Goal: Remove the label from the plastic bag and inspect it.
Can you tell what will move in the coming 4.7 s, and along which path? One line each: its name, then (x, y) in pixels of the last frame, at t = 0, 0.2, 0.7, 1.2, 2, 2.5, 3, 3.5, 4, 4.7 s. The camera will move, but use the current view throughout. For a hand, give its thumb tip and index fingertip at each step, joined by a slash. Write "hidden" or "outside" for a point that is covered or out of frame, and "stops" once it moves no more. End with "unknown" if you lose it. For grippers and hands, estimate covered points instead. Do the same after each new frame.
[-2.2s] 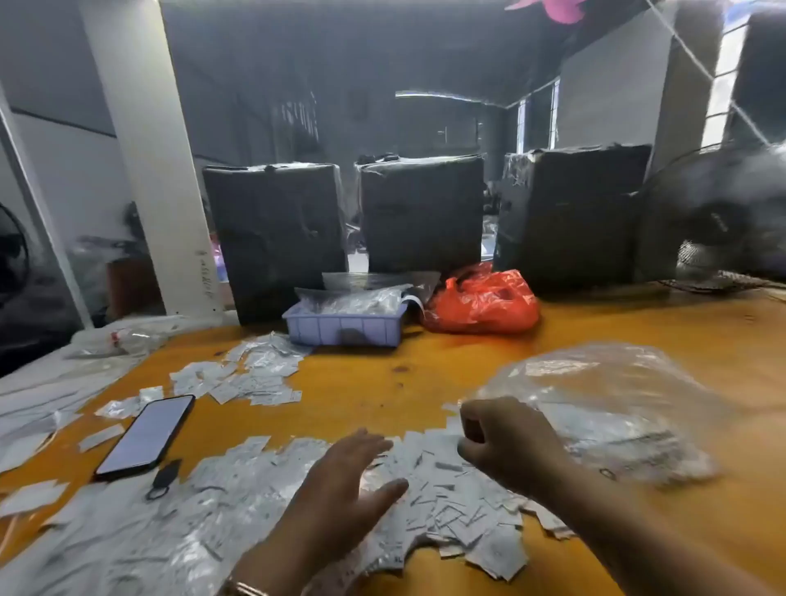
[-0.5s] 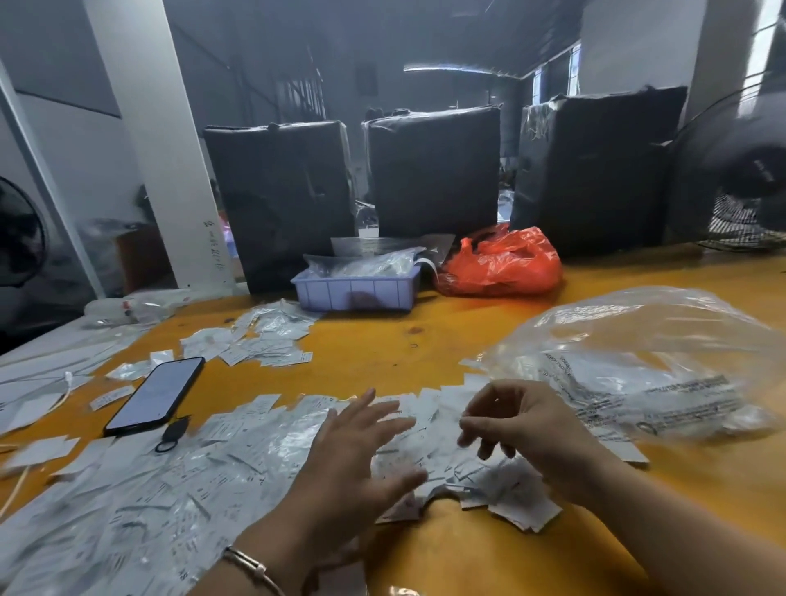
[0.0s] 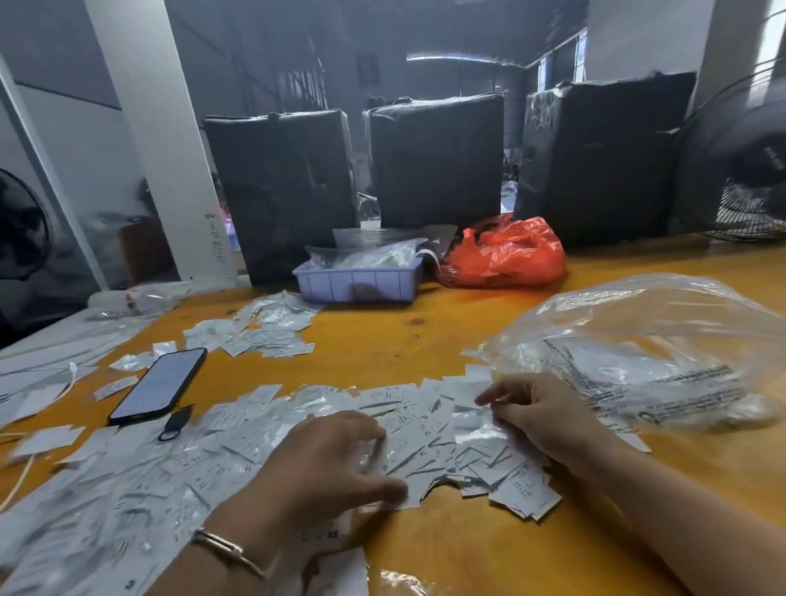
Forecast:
white XL size label: hidden hidden hidden (385, 407) (443, 433) (491, 368) (476, 375) (464, 414) (494, 340) (465, 373)
small clear plastic pouch: (476, 424) (480, 430) (481, 418) (473, 416) (435, 420) (429, 406) (421, 403) (432, 413) (436, 409) (449, 415)
left hand: (415, 487)/(392, 435) (342, 467)/(358, 438) (435, 455)/(414, 425) (386, 393)/(394, 395) (444, 412)/(448, 418) (420, 403)/(433, 397) (414, 399)/(424, 396) (457, 432)/(445, 413) (447, 423)/(441, 422) (462, 434)/(455, 429)
right hand: (494, 403)/(476, 402) (505, 409)/(478, 412) (477, 415)/(471, 381) (487, 411)/(465, 393) (448, 431)/(438, 423) (506, 348)/(477, 367) (478, 391)/(476, 336) (442, 437)/(438, 413) (491, 352)/(491, 298) (471, 374)/(471, 379)

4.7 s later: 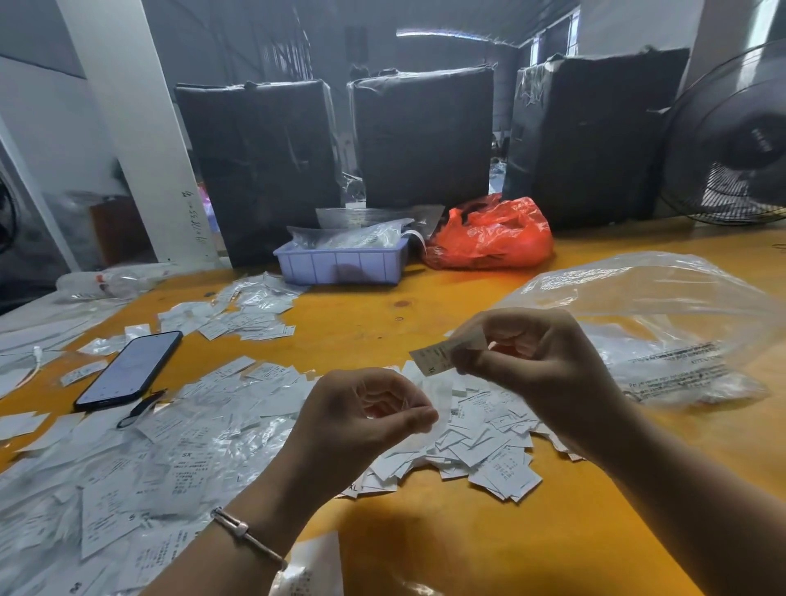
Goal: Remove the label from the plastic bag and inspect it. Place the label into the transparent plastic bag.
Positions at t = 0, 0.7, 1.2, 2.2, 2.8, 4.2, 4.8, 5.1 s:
white XL size label: (445, 354) (450, 379) (438, 391) (300, 379) (282, 386) hidden hidden hidden
small clear plastic pouch: (427, 398) (430, 419) (415, 436) (300, 389) (282, 388) hidden hidden hidden
white XL size label: hidden hidden hidden hidden hidden (389, 397) (394, 394) (417, 407)
small clear plastic pouch: hidden hidden hidden hidden hidden hidden (452, 372) (439, 385)
left hand: (440, 418)/(434, 412) (439, 421)/(435, 417) (429, 412)/(432, 410) (294, 362)/(309, 370) (260, 401)/(269, 380) (396, 407)/(398, 387) (411, 405)/(414, 384) (429, 414)/(437, 385)
right hand: (451, 355)/(451, 361) (458, 371)/(462, 381) (454, 370)/(445, 355) (452, 402)/(438, 369) (401, 448)/(387, 426) (586, 352)/(574, 357) (459, 382)/(474, 378) (440, 406)/(441, 378)

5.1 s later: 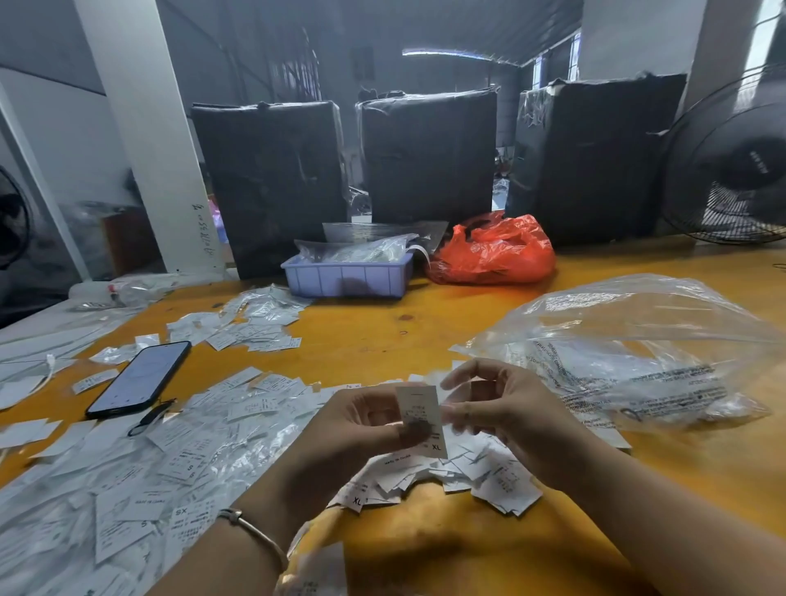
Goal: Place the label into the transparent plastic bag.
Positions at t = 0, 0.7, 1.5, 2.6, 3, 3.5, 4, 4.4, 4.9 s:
white XL size label: (421, 420) (402, 404) (404, 401) (409, 402) (427, 424) (436, 404) (451, 408) (468, 340) (445, 371)
small clear plastic pouch: (442, 399) (440, 405) (437, 411) (437, 409) (433, 413) (414, 401) (421, 416) stops
left hand: (433, 427)/(440, 399) (409, 411)/(416, 393) (409, 406)/(417, 401) (406, 397)/(421, 400) (429, 424)/(433, 429) (414, 403)/(398, 345) (419, 419)/(421, 425) (420, 414)/(411, 415) (422, 414)/(416, 417)
right hand: (444, 419)/(445, 392) (574, 349)/(551, 339) (426, 420)/(427, 438) (437, 405)/(438, 419) (430, 405)/(434, 403) (439, 383)/(428, 405) (435, 400)/(439, 402) (472, 348)/(480, 319) (460, 364)/(458, 359)

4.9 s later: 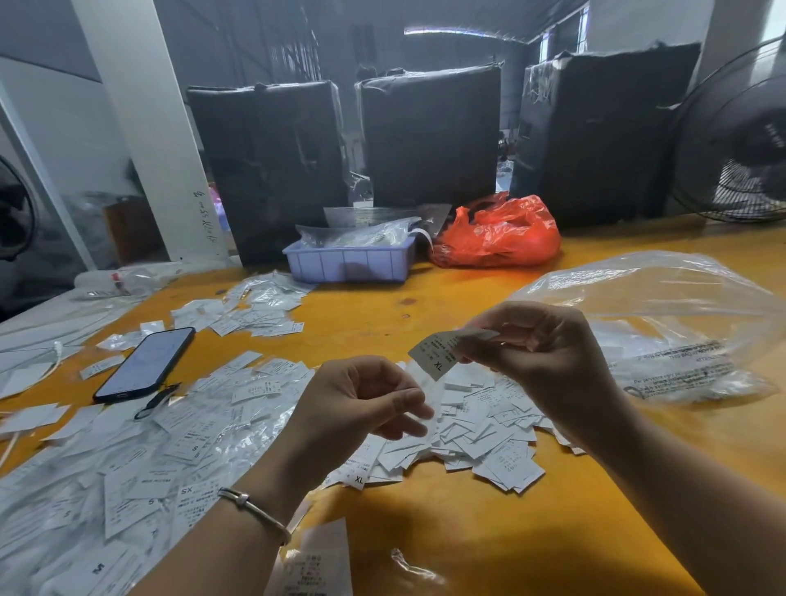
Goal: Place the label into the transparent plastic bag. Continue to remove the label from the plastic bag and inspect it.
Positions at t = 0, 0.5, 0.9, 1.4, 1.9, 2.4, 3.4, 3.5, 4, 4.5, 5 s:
white XL size label: (445, 350) (452, 373) (435, 386) (407, 415) (332, 399) hidden hidden hidden hidden hidden hidden
small clear plastic pouch: (420, 401) (419, 417) (415, 423) (405, 420) (332, 405) hidden hidden hidden hidden hidden hidden
white M size label: hidden hidden hidden hidden hidden hidden (383, 417) (377, 404) (396, 386) (415, 406) (414, 407)
small clear plastic pouch: hidden hidden hidden hidden hidden hidden hidden (509, 344) (457, 375) (432, 383) (422, 382)
left hand: (422, 393)/(416, 397) (424, 406)/(423, 408) (423, 404)/(422, 407) (421, 405)/(421, 403) (330, 367)/(345, 371) (389, 409)/(392, 391) (388, 424)/(398, 394) (397, 424)/(400, 371) (403, 390)/(410, 380) (428, 409)/(438, 399) (431, 400)/(433, 403)
right hand: (460, 342)/(459, 338) (462, 367)/(464, 365) (456, 360)/(456, 350) (430, 387)/(427, 375) (468, 381)/(464, 364) (406, 452)/(390, 412) (550, 321)/(551, 317) (516, 337)/(510, 327) (456, 374)/(454, 329) (426, 387)/(427, 368) (417, 397)/(421, 393)

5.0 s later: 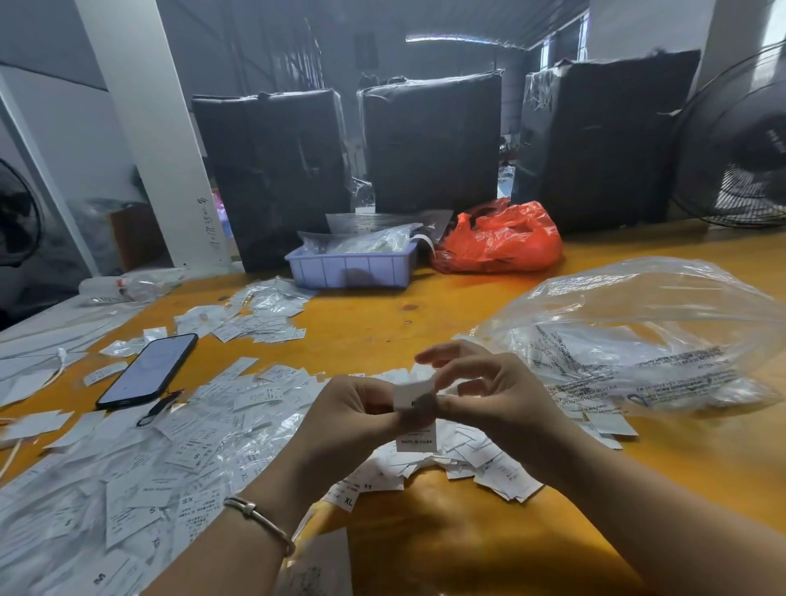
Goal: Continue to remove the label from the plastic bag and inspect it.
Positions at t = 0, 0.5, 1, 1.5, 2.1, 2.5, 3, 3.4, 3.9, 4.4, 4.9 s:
white M size label: (415, 415) (447, 385) (445, 403) (445, 397) (459, 375) (466, 355) (471, 343) (461, 362) (476, 346) (455, 354) (449, 390)
small clear plastic pouch: (424, 391) (412, 383) (420, 381) (413, 393) (414, 404) (414, 405) (421, 408) (423, 412) (422, 413) (422, 419) (419, 431)
left hand: (433, 408)/(434, 411) (413, 398)/(383, 382) (423, 405)/(423, 371) (426, 414)/(412, 416) (411, 395)/(402, 410) (420, 404)/(405, 404) (428, 408)/(416, 409) (423, 396)/(416, 402) (427, 405)/(419, 402) (431, 409)/(425, 404) (431, 414)/(427, 417)
right hand: (418, 406)/(422, 401) (444, 371)/(425, 381) (426, 398)/(422, 400) (429, 390)/(433, 406) (463, 379)/(439, 357) (460, 368)/(468, 302) (463, 350)/(468, 343) (444, 359)/(441, 361) (474, 349)/(457, 314) (448, 358)/(459, 347) (465, 377)/(454, 380)

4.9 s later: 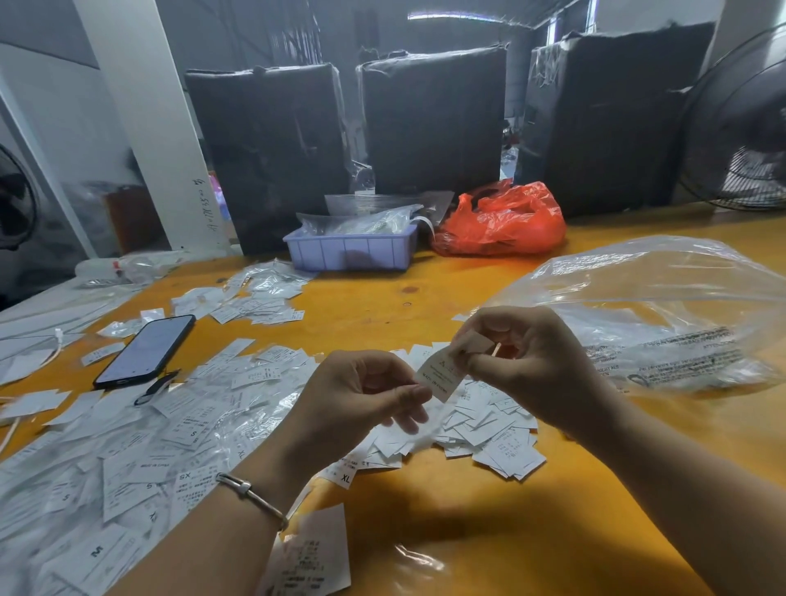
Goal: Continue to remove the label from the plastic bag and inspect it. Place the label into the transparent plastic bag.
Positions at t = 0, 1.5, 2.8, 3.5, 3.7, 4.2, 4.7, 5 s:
white M size label: (448, 367) (311, 384) hidden hidden hidden hidden hidden hidden
small clear plastic pouch: (418, 408) (315, 393) hidden hidden hidden hidden hidden hidden
small clear plastic pouch: hidden hidden hidden (415, 375) (374, 359) stops
white printed label: hidden hidden hidden hidden hidden (421, 415) (430, 414) (448, 393)
left hand: (430, 391)/(425, 394) (315, 362)/(330, 381) (424, 432)/(404, 393) (406, 379)/(403, 375) (357, 351)/(355, 350) (366, 366)/(352, 338) (371, 354)/(371, 355) (376, 364)/(372, 358)
right hand: (464, 354)/(453, 357) (443, 402)/(436, 350) (590, 321)/(582, 331) (421, 380)/(426, 357) (400, 411)/(396, 349) (403, 429)/(397, 385) (416, 433)/(401, 401) (442, 404)/(423, 378)

